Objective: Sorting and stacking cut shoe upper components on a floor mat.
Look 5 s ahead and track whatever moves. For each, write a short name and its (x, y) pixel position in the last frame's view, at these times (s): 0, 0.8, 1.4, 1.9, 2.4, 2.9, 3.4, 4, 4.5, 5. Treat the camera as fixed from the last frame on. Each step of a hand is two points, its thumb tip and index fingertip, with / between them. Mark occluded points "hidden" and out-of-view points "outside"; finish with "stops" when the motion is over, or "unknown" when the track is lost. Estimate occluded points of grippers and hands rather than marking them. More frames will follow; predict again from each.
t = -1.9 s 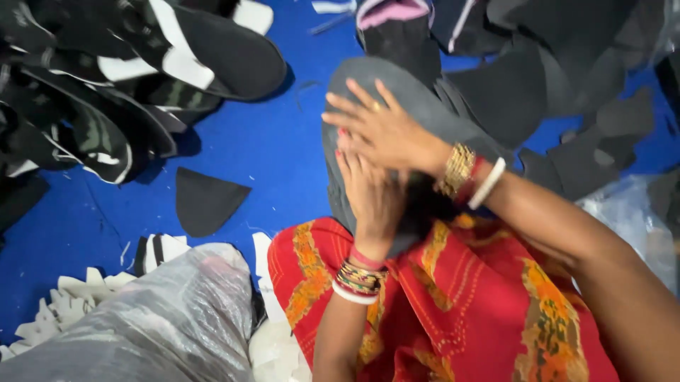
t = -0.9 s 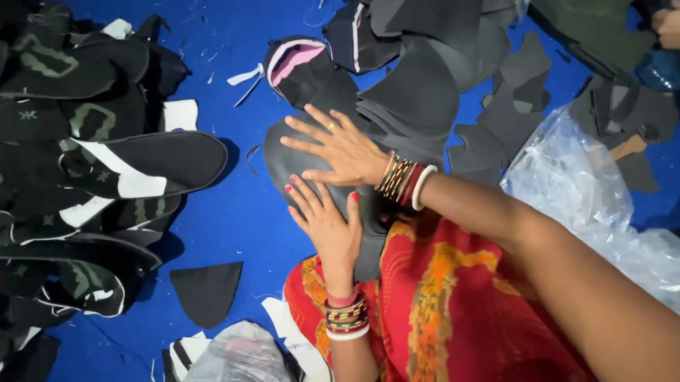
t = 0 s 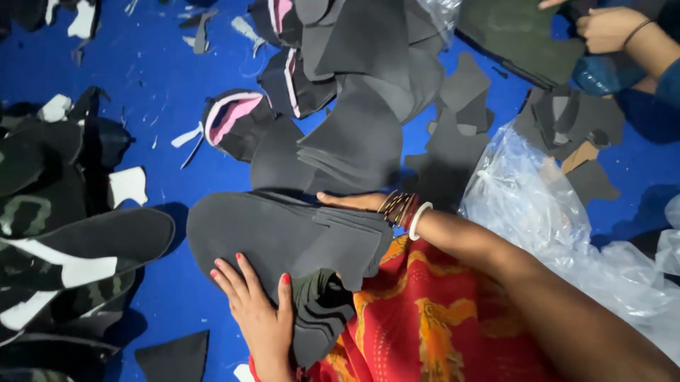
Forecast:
thick stack of grey-lined shoe uppers: (285, 246) (294, 237) (297, 239) (295, 231) (289, 237) (287, 241) (270, 234) (253, 282) stops
small stack of green and grey shoe uppers: (521, 37) (521, 37) (521, 37) (521, 37) (521, 37) (521, 37) (521, 37) (378, 118) (271, 224) outside
left hand: (287, 276)/(238, 256) (293, 271)/(244, 253) (295, 269)/(245, 250) (179, 377)/(182, 317) (226, 317)/(248, 272) (228, 315)/(248, 277) (231, 300)/(246, 273) (235, 305)/(235, 290) (246, 275)/(240, 265) outside/(203, 330)
right hand: (324, 191)/(317, 206) (427, 187)/(424, 168) (410, 213)/(417, 176) (411, 194)/(417, 169) (375, 170)/(358, 199) (418, 167)/(408, 162) (447, 174)/(440, 167) (412, 134)/(418, 115) unknown

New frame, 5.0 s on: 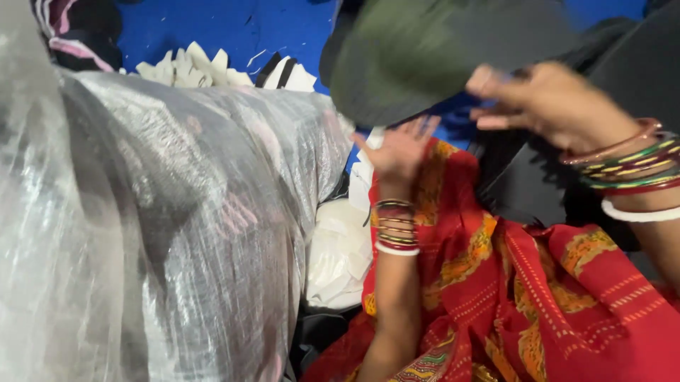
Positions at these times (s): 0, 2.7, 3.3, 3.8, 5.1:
small stack of green and grey shoe uppers: (446, 53) (402, 84) stops
green and grey shoe upper: hidden (567, 30) (587, 143) (599, 157) (634, 173)
left hand: (351, 132)/(395, 104) (502, 22)/outside outside (564, 213)/(569, 115) (615, 161)/(608, 76)
right hand: (516, 69)/(512, 53) outside (588, 234)/(630, 191) (636, 215)/(668, 193) unknown

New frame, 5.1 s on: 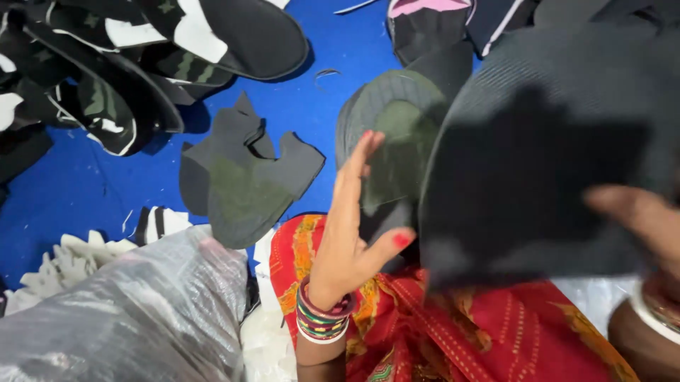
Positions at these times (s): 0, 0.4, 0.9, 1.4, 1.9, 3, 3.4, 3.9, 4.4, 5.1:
grey toe lining piece: hidden (423, 161) (429, 142) (420, 135) (434, 124) (454, 106) (446, 109) (441, 112) (443, 115) (447, 141)
left hand: (408, 219)/(365, 141) (370, 188)/(373, 161) (380, 171)/(362, 139) (358, 166)/(346, 162) (417, 161)/(410, 113) (470, 186)/(420, 97) (459, 157)/(418, 101) (458, 150)/(419, 93) (460, 154)/(427, 99) (456, 154)/(420, 105)

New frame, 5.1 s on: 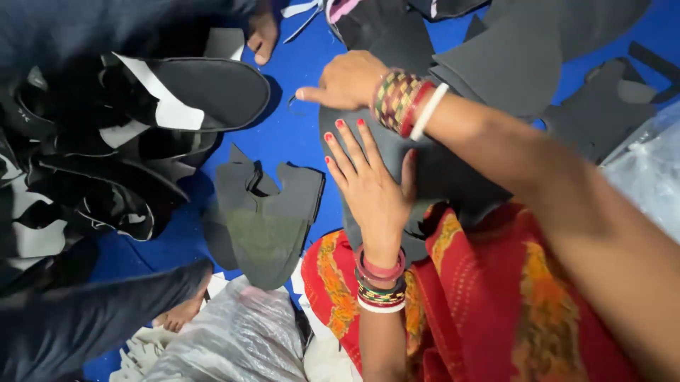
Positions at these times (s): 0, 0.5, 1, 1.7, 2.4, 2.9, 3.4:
thick stack of grey-lined shoe uppers: (425, 180) (425, 180) (418, 178) (390, 155) (349, 182) (307, 216) (83, 319)
grey toe lining piece: (404, 143) (394, 144) (402, 136) (381, 124) (325, 157) hidden hidden
left hand: (410, 155)/(357, 125) (412, 157)/(359, 123) (410, 161)/(355, 125) (396, 161)/(337, 127) (335, 200)/(276, 174) (264, 253)/(231, 234) (181, 291)/(174, 268)
right hand: (303, 102)/(334, 98) (308, 44)/(337, 58) (422, 75)/(426, 100) (447, 97)/(433, 101) (445, 82)/(429, 108) (430, 83)/(404, 99) (54, 309)/(28, 292)

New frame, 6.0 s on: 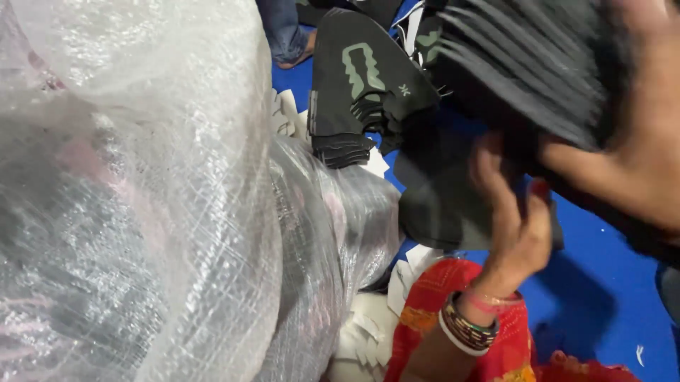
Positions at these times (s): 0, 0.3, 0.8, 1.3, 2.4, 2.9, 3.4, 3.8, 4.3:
thick stack of grey-lined shoe uppers: (542, 74) (443, 94) (363, 103) (381, 111) stops
left hand: (549, 187)/(483, 140) (472, 200)/(443, 157) (360, 188)/(373, 157) (403, 208)/(422, 193) (509, 249)/(519, 239) (536, 328)/(548, 324) outside outside outside
right hand: (517, 144)/outside (374, 135)/(384, 35) (310, 141)/(314, 100) (425, 213)/(418, 178) (525, 374)/(532, 374) (621, 291)/(651, 269) unknown

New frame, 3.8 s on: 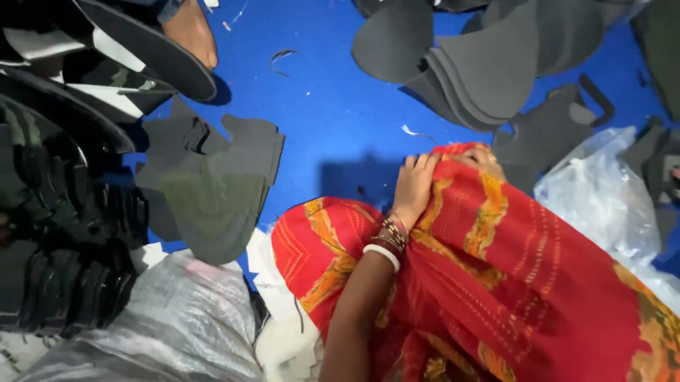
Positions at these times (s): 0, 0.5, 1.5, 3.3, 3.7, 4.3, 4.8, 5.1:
green and grey shoe upper: hidden hidden (173, 163) (317, 100) stops
grey toe lining piece: hidden hidden (476, 37) (502, 45) (477, 22) (314, 112) (299, 100) (336, 104)
left hand: (426, 175)/(432, 159) (402, 207)/(399, 202) (199, 159)/(183, 155) (319, 161)/(284, 104) (319, 140)/(250, 95) (297, 137)/(288, 122) (274, 140)/(252, 123) (307, 141)/(291, 120)
right hand: (465, 195)/(458, 179) (469, 162)/(476, 157) (488, 83)/(497, 63) (493, 77)/(545, 42) (491, 65)/(475, 55) (348, 101)/(347, 90) (457, 87)/(466, 71) (379, 86)/(371, 77)

